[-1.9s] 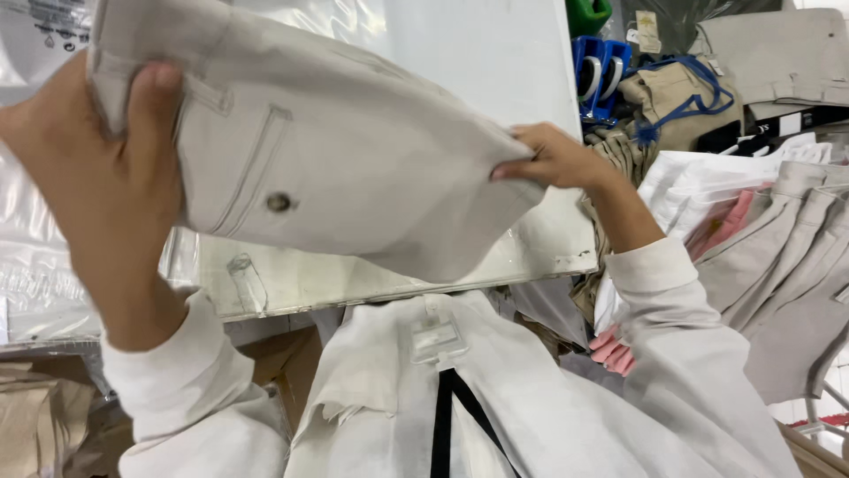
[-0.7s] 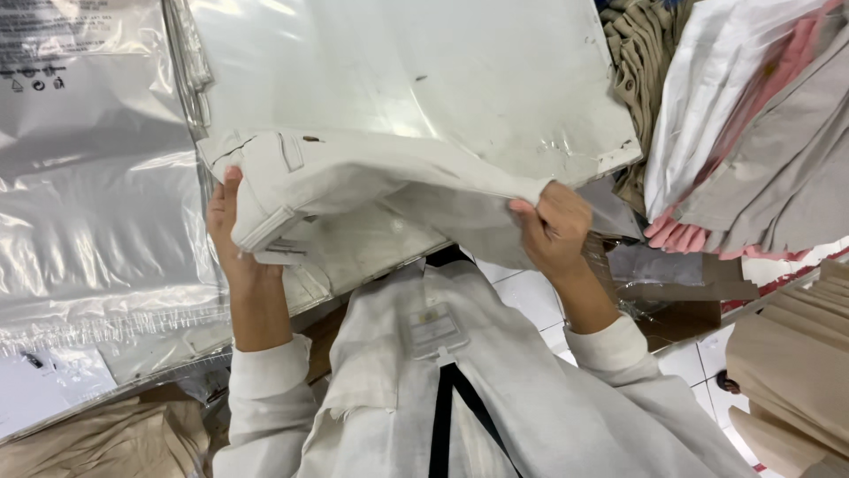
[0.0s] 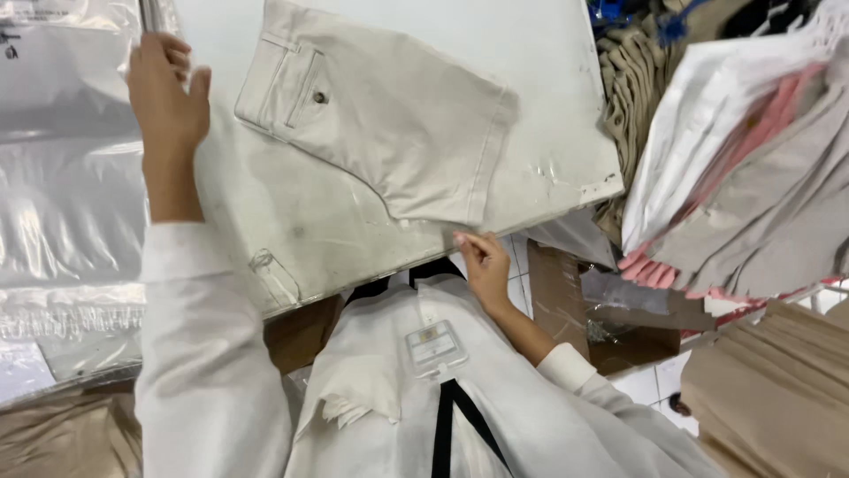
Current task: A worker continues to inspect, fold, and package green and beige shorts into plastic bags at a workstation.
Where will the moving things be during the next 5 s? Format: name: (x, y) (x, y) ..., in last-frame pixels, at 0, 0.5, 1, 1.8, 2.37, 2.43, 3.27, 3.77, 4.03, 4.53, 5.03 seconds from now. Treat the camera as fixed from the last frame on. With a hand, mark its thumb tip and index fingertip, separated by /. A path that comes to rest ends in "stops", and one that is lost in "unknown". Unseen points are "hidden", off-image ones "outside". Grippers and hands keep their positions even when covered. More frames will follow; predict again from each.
light beige shorts: (385, 119) (387, 111) (415, 104) (401, 108) (399, 115) (399, 115) (399, 115) (404, 114) (423, 148) (429, 135) (373, 101)
clear plastic bag: (66, 166) (66, 166) (66, 166) (66, 166) (66, 166) outside outside outside outside outside outside
left hand: (217, 92)/(206, 73) (362, 204)/(364, 195) (385, 225)/(384, 233) (373, 249)/(367, 245) (133, 333)/(95, 330) (108, 337)/(104, 323) outside outside outside outside (303, 103)/(280, 48)
right hand: (468, 241)/(462, 237) (474, 87)/(491, 97) (420, 175)/(416, 137) (314, 169)/(306, 169) (44, 266)/(55, 266) (24, 249)/(47, 250) outside outside (428, 109)/(406, 78) (383, 72)/(399, 48) outside

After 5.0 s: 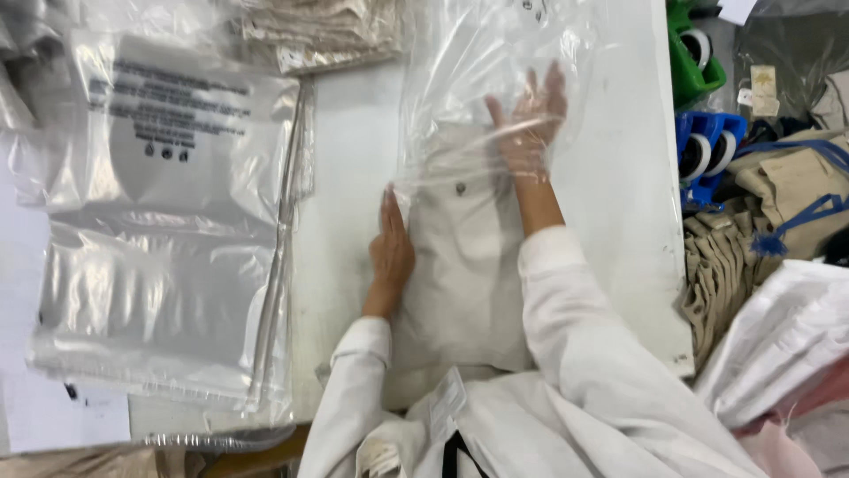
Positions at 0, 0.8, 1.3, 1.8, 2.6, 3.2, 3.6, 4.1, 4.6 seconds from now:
light beige shorts: (458, 252) (489, 216) (527, 330) (527, 330) (530, 325) (543, 317) (547, 300) (549, 287) (551, 271)
clear plastic bag: (497, 86) (473, 195) (511, 245) (527, 280) (520, 278) (523, 286) (532, 280) (540, 277) (534, 263)
left hand: (396, 241)/(389, 200) (441, 357)/(427, 326) (467, 401)/(462, 370) (461, 423)/(457, 416) (477, 374)/(477, 379) (482, 385)/(475, 384) (485, 372)/(486, 368) (489, 377)/(486, 385) (437, 357)/(436, 345)
right hand: (489, 117)/(515, 96) (451, 223)/(470, 194) (591, 281)/(632, 261) (519, 353)/(515, 329) (451, 304)/(450, 288) (551, 344)/(566, 325) (615, 335)/(618, 334) (611, 325)/(617, 331) (511, 334)/(532, 302)

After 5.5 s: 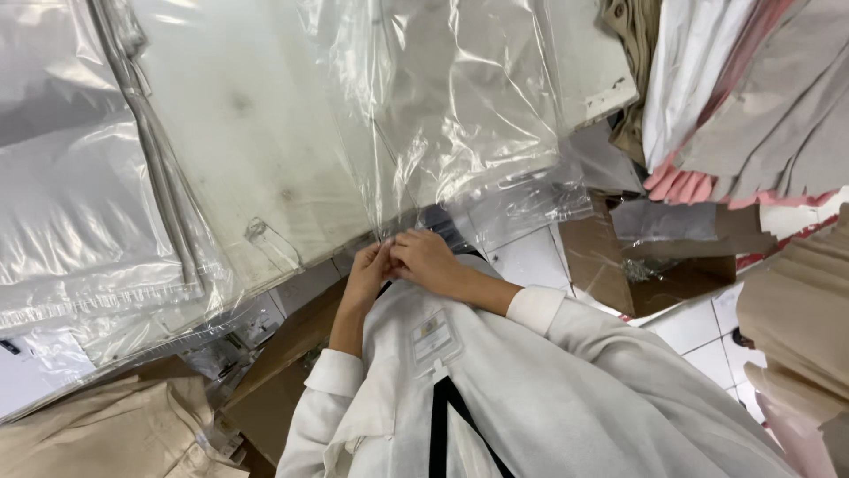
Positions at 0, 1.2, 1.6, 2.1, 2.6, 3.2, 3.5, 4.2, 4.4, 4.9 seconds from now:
light beige shorts: (458, 86) (458, 86) (461, 100) (445, 29) (440, 51) (435, 31) (434, 24) (330, 215) (290, 381) outside
clear plastic bag: (444, 93) (454, 151) (455, 106) (439, 36) (438, 58) (431, 32) (428, 18) (317, 210) (273, 379) outside
left hand: (390, 249)/(401, 266) (400, 286)/(407, 279) (417, 224)/(409, 228) (388, 158)/(383, 165) (371, 203)/(356, 165) (359, 153)/(346, 159) (359, 163)/(339, 151) (322, 280)/(298, 292) (358, 382)/(348, 382) (375, 404)/(381, 382)
right hand: (390, 281)/(401, 271) (669, 307)/(657, 308) (569, 171)/(562, 181) (549, 130)/(557, 149) (568, 161)/(576, 131) (571, 85)/(579, 95) (527, 84)/(540, 76) (410, 99)/(425, 91) (309, 247)/(311, 244) outside

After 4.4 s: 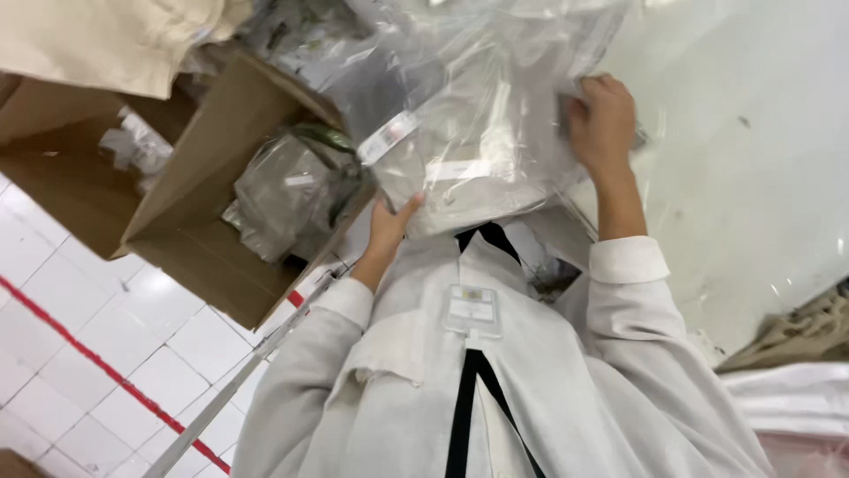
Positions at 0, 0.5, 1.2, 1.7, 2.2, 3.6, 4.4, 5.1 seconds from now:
light beige shorts: (471, 133) (265, 200) hidden hidden hidden hidden hidden hidden
clear plastic bag: (471, 113) (265, 200) hidden hidden hidden hidden hidden hidden
light beige shorts: outside outside outside outside (668, 217) (642, 173) (646, 178) (545, 301)
left hand: (433, 202)/(402, 189) (373, 222)/(384, 221) outside outside (755, 168)/(794, 130) outside outside outside
right hand: (569, 114)/(574, 115) (330, 245)/(315, 234) outside outside (755, 193)/(781, 174) outside outside outside

